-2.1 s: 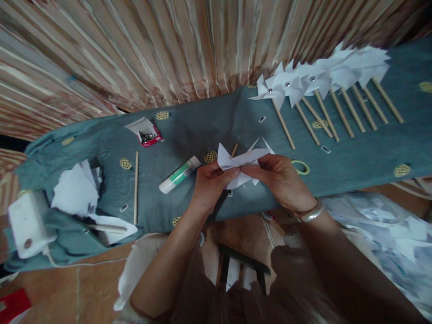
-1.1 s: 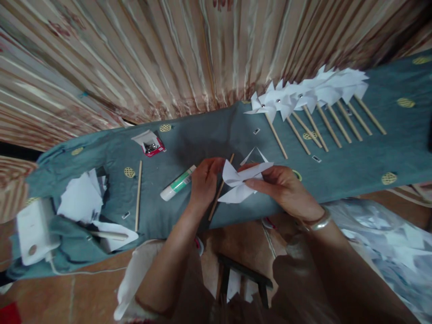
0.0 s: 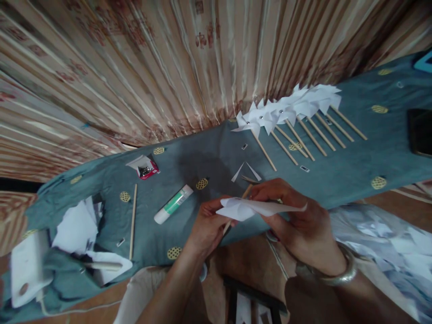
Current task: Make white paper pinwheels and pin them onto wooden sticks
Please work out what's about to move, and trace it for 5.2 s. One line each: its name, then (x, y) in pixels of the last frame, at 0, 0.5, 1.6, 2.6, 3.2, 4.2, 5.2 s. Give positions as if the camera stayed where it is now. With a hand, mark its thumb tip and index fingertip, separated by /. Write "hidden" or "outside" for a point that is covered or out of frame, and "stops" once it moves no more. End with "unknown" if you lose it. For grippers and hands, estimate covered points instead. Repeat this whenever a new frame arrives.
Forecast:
white paper pinwheel: (244, 208) (247, 209) (247, 199) (220, 240) (223, 237) stops
wooden stick: (233, 216) (233, 221) (228, 231) (218, 317) (221, 313) (222, 309) (220, 312)
left hand: (247, 216)/(239, 208) (247, 216)/(237, 209) (243, 221)/(239, 210) (229, 270)/(224, 262) (230, 264)/(225, 264) (230, 262)/(224, 260) (230, 264)/(224, 260)
right hand: (256, 206)/(253, 205) (256, 205)/(250, 204) (249, 199)/(245, 198) (225, 239)/(229, 237) (221, 239)/(220, 227) (223, 237)/(226, 230) (219, 239)/(220, 225)

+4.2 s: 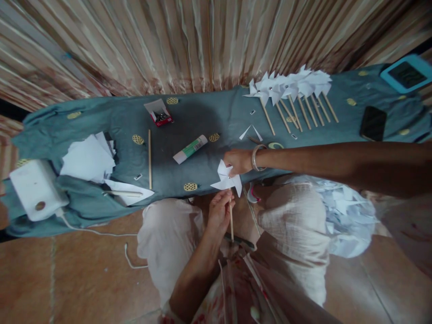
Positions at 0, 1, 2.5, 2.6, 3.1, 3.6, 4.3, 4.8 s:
white paper pinwheel: (228, 178) (227, 177) (231, 167) (231, 164) (237, 165) (235, 155) (245, 144) (244, 143)
wooden stick: (231, 212) (230, 213) (232, 205) (232, 202) (236, 202) (235, 193) (246, 165) (245, 166)
left hand: (235, 191)/(229, 192) (236, 191)/(230, 191) (237, 182)/(230, 182) (237, 181)/(231, 180) (242, 182)/(236, 179) (239, 176)/(232, 169) (240, 142)/(241, 145) (249, 145)/(242, 145)
right hand: (229, 178)/(231, 173) (226, 179)/(224, 172) (253, 153)/(249, 156) (256, 152)/(251, 154) (248, 168)/(246, 169) (258, 151)/(252, 140) (244, 143)/(242, 138) (245, 142)/(244, 138)

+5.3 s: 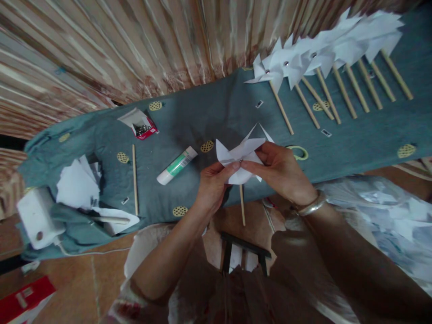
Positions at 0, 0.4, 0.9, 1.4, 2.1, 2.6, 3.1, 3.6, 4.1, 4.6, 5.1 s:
left hand: (245, 162)/(239, 161) (244, 160)/(239, 160) (244, 160)/(238, 159) (245, 159)/(240, 161) (235, 156)/(232, 157) (239, 155)/(234, 159) (240, 156)/(235, 159) (240, 157)/(237, 159) stops
right hand: (239, 163)/(240, 152) (236, 165)/(241, 152) (239, 164)/(243, 150) (239, 164)/(244, 150) (244, 168)/(239, 167) (247, 166)/(243, 167) (246, 164)/(242, 161) (246, 163)/(243, 164) (246, 164)/(247, 168) (248, 164)/(246, 168) (249, 163)/(252, 169)

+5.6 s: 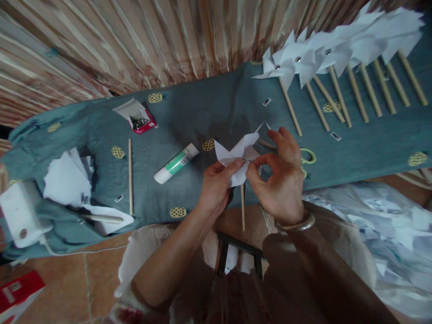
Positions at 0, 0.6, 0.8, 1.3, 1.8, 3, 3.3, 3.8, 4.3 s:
wooden stick: (243, 195) (242, 196) (243, 197) (242, 197) (242, 198) (239, 200) (239, 201) (238, 203) (230, 198)
right hand: (251, 164)/(253, 170) (250, 164)/(248, 168) (250, 165)/(248, 168) (249, 167)/(249, 166) (249, 163)/(245, 163) (244, 162)/(244, 164) (243, 162)/(245, 167) (242, 160)/(243, 166) (246, 156)/(254, 137)

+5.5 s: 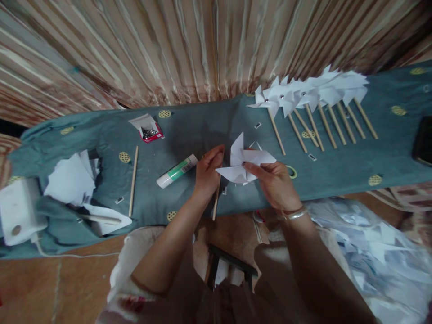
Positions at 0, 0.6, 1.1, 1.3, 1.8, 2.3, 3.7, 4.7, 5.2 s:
white paper pinwheel: (243, 164) (240, 167) (238, 164) (238, 163) (237, 163) (229, 158) (238, 168) (240, 170) (240, 172)
left hand: (226, 151)/(227, 149) (243, 169)/(241, 168) (241, 166)/(238, 164) (239, 164)/(237, 162) (239, 165)/(238, 161) (231, 159)/(230, 157) (241, 169)/(240, 172) (244, 172)/(240, 172) (243, 174)/(240, 175)
right hand: (243, 163)/(243, 156) (243, 167)/(242, 160) (247, 165)/(248, 160) (252, 163)/(255, 161) (245, 167)/(242, 164) (250, 164)/(250, 164) (240, 172)/(243, 173) (240, 176)/(245, 178) (241, 175)/(246, 178)

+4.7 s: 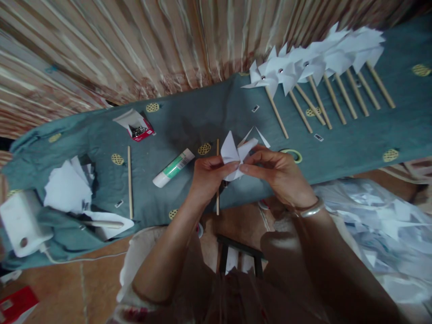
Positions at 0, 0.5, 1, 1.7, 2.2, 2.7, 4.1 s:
left hand: (242, 162)/(238, 163) (243, 166)/(239, 167) (242, 164)/(237, 170) (240, 159)/(236, 158) (243, 162)/(236, 157) (236, 167)/(240, 161) (238, 169)/(235, 171)
right hand: (238, 168)/(245, 170) (239, 167)/(246, 169) (240, 166)/(245, 169) (249, 160)/(255, 139) (241, 164)/(247, 151) (242, 166)/(246, 154) (238, 171)/(239, 161)

